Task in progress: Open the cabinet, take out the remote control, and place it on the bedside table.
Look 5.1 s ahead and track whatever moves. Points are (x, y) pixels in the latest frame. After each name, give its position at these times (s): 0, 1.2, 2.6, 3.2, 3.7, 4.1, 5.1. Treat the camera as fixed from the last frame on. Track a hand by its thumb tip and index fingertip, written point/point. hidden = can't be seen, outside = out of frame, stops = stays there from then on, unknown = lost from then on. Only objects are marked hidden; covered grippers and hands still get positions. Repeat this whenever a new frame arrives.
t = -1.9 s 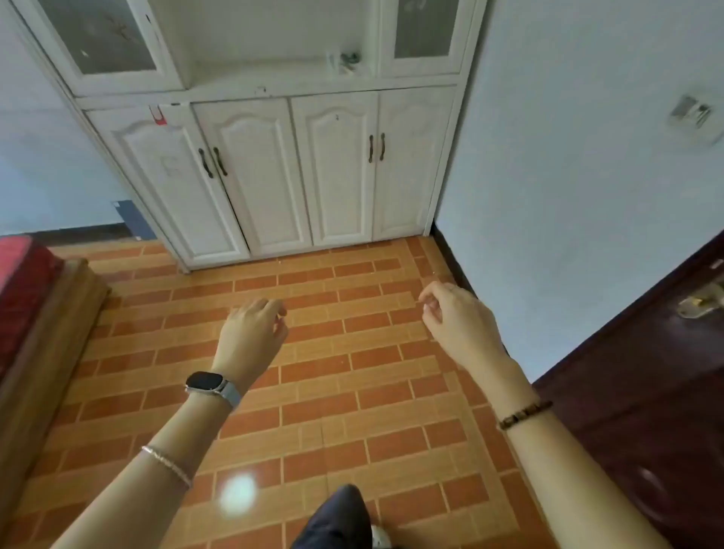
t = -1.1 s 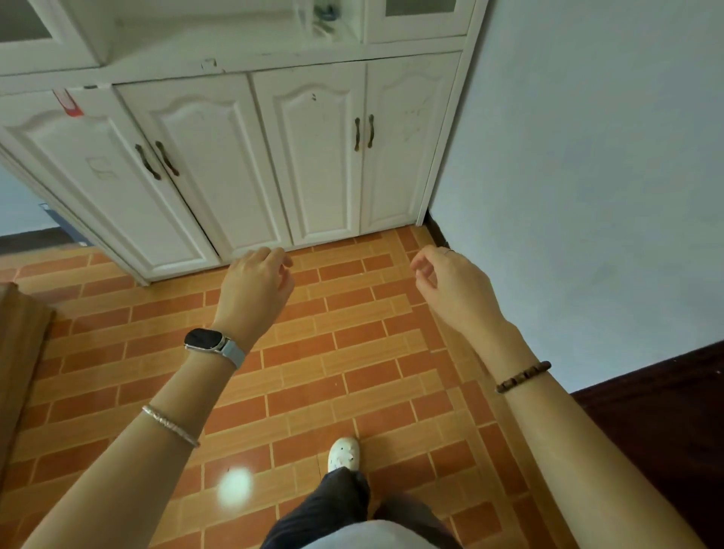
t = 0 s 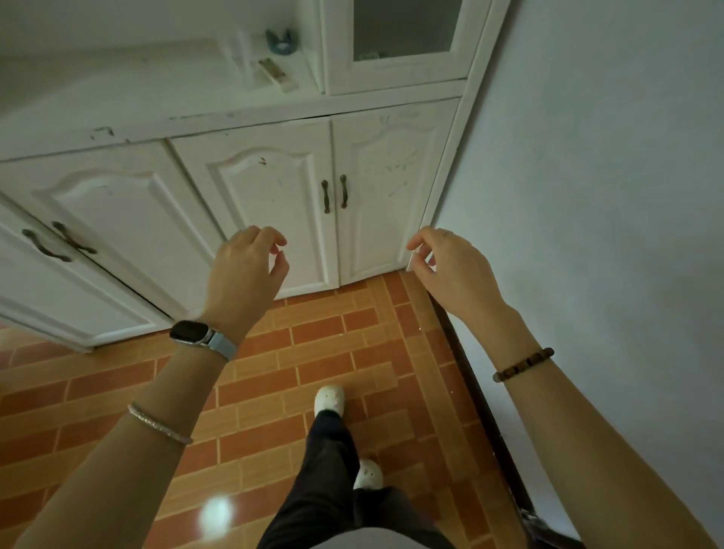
white-framed glass cabinet door: (405, 34) (405, 34) outside outside outside outside outside
left hand: (277, 250)/(280, 243) outside outside outside outside outside outside
right hand: (417, 252)/(412, 244) outside outside outside outside outside outside

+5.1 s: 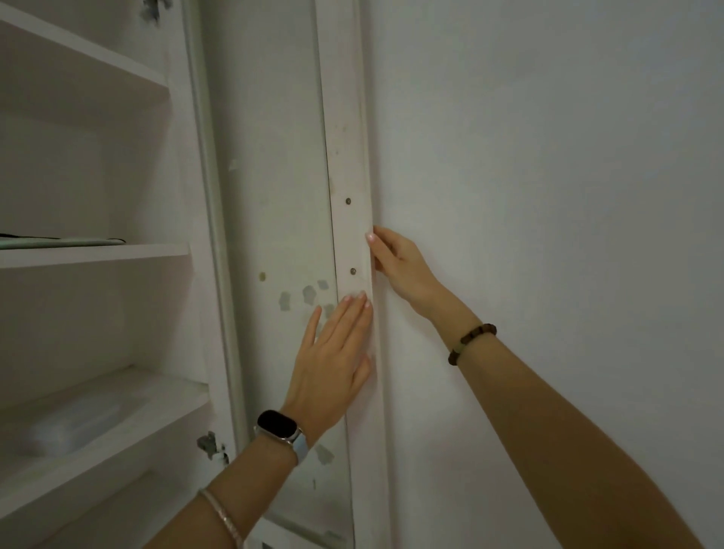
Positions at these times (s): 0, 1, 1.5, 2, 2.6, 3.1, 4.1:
white-framed glass cabinet door: (281, 232) (293, 440) stops
left hand: (363, 352)/(364, 305) (108, 527)/(107, 501) outside outside outside outside outside
right hand: (369, 235)/(356, 231) (213, 455)/(208, 433) outside/(152, 548) outside/(152, 541) outside outside outside

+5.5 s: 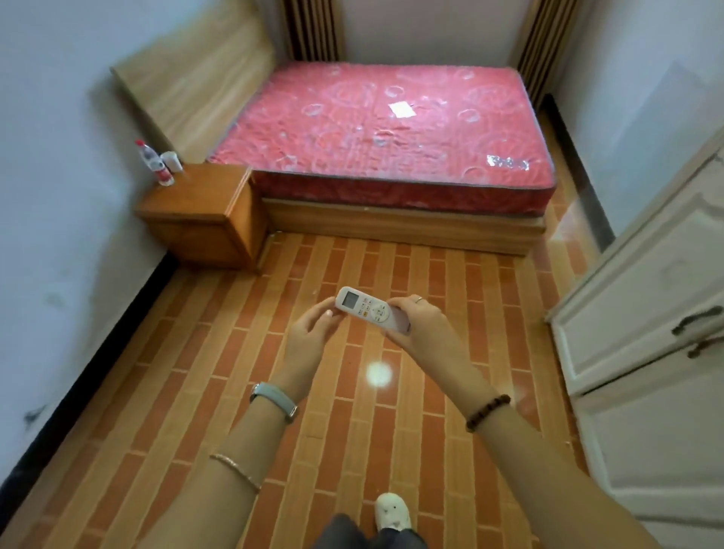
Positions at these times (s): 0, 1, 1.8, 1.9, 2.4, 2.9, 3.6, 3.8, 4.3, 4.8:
white remote control with display: (371, 309) (226, 180) (214, 113) (212, 111) (198, 106) (204, 134) (209, 168) stops
left hand: (333, 314)/(341, 300) (192, 182)/(197, 175) (190, 109)/(191, 108) (188, 107)/(189, 106) (176, 99)/(177, 101) (185, 126)/(185, 128) (194, 161)/(192, 162) (193, 161)/(192, 163) (193, 162)/(191, 163) (175, 124)/(175, 124)
right hand: (383, 330)/(387, 304) (230, 182)/(232, 166) (220, 110)/(218, 99) (217, 108)/(216, 98) (202, 101)/(201, 94) (207, 129)/(206, 124) (211, 165)/(211, 159) (210, 166)/(211, 161) (208, 165)/(210, 158) (206, 116)/(207, 119)

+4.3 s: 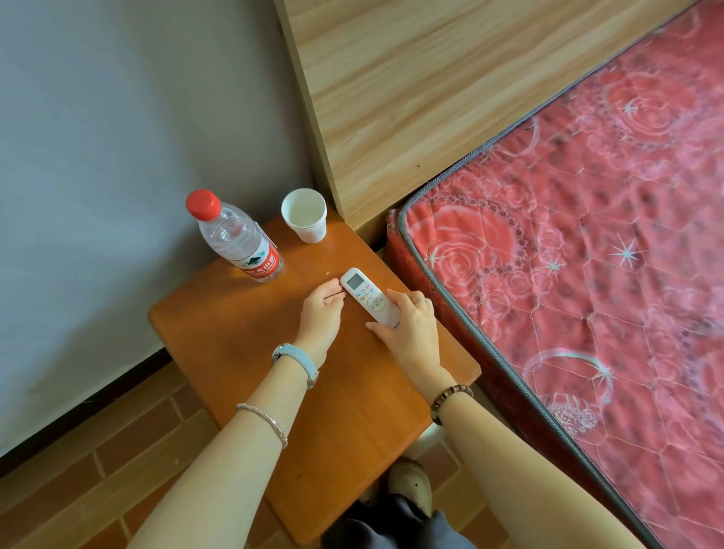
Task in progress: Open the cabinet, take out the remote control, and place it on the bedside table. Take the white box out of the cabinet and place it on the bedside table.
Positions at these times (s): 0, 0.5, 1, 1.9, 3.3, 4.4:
left hand: (339, 292)/(338, 277) (310, 336)/(318, 311) (327, 543)/(353, 461) unknown
right hand: (370, 320)/(390, 290) (469, 337)/(466, 327) outside unknown

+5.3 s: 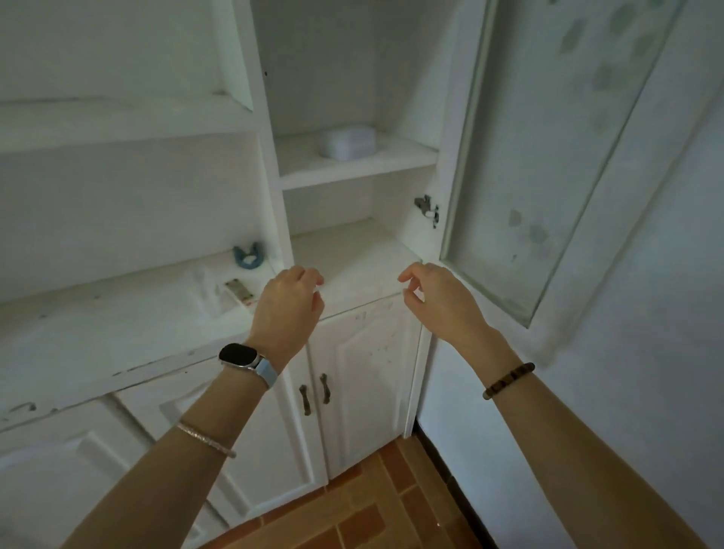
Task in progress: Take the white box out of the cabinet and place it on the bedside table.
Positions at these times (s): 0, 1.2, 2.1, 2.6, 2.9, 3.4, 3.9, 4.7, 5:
white rounded square box: (347, 143) (355, 119) (353, 105) (369, 139) (370, 232) (312, 468) outside hidden hidden
left hand: (313, 291)/(319, 282) (361, 157)/(323, 130) (361, 154)/(323, 115) (363, 200)/(332, 144) (326, 278)/(326, 254) (245, 529)/(263, 506) outside unknown
right hand: (405, 288)/(401, 279) (339, 145)/(372, 115) (340, 136)/(371, 99) (353, 177)/(389, 128) (361, 275)/(376, 209) (318, 509)/(296, 407) outside unknown

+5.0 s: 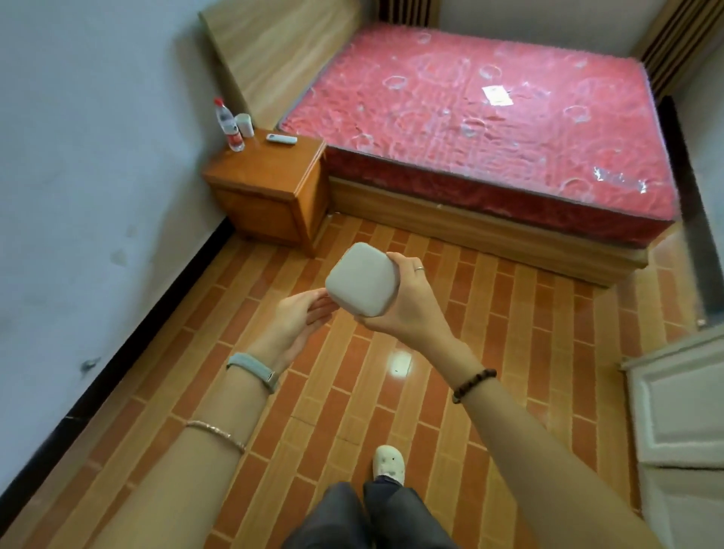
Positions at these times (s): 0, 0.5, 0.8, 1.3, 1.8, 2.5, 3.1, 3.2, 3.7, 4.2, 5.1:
white rounded square box: (362, 280) (322, 204) (302, 148) (299, 97) (291, 61) (222, 76) (218, 116) (219, 124) (220, 143) (222, 150) (209, 96)
left hand: (321, 293)/(338, 291) (289, 228)/(304, 223) (275, 173)/(287, 170) (275, 119)/(286, 116) (272, 88)/(280, 86) (208, 91)/(215, 93) (212, 123)/(215, 122) (214, 130)/(217, 127) (215, 145)/(215, 145) (217, 150)/(214, 154) (205, 103)/(199, 100)
right hand: (354, 320)/(385, 255) (323, 237)/(337, 183) (302, 174)/(317, 127) (299, 119)/(309, 82) (295, 74)/(297, 49) (221, 80)/(225, 58) (218, 127)/(223, 109) (220, 133)/(225, 118) (225, 151)/(226, 139) (236, 160)/(229, 146) (239, 91)/(236, 90)

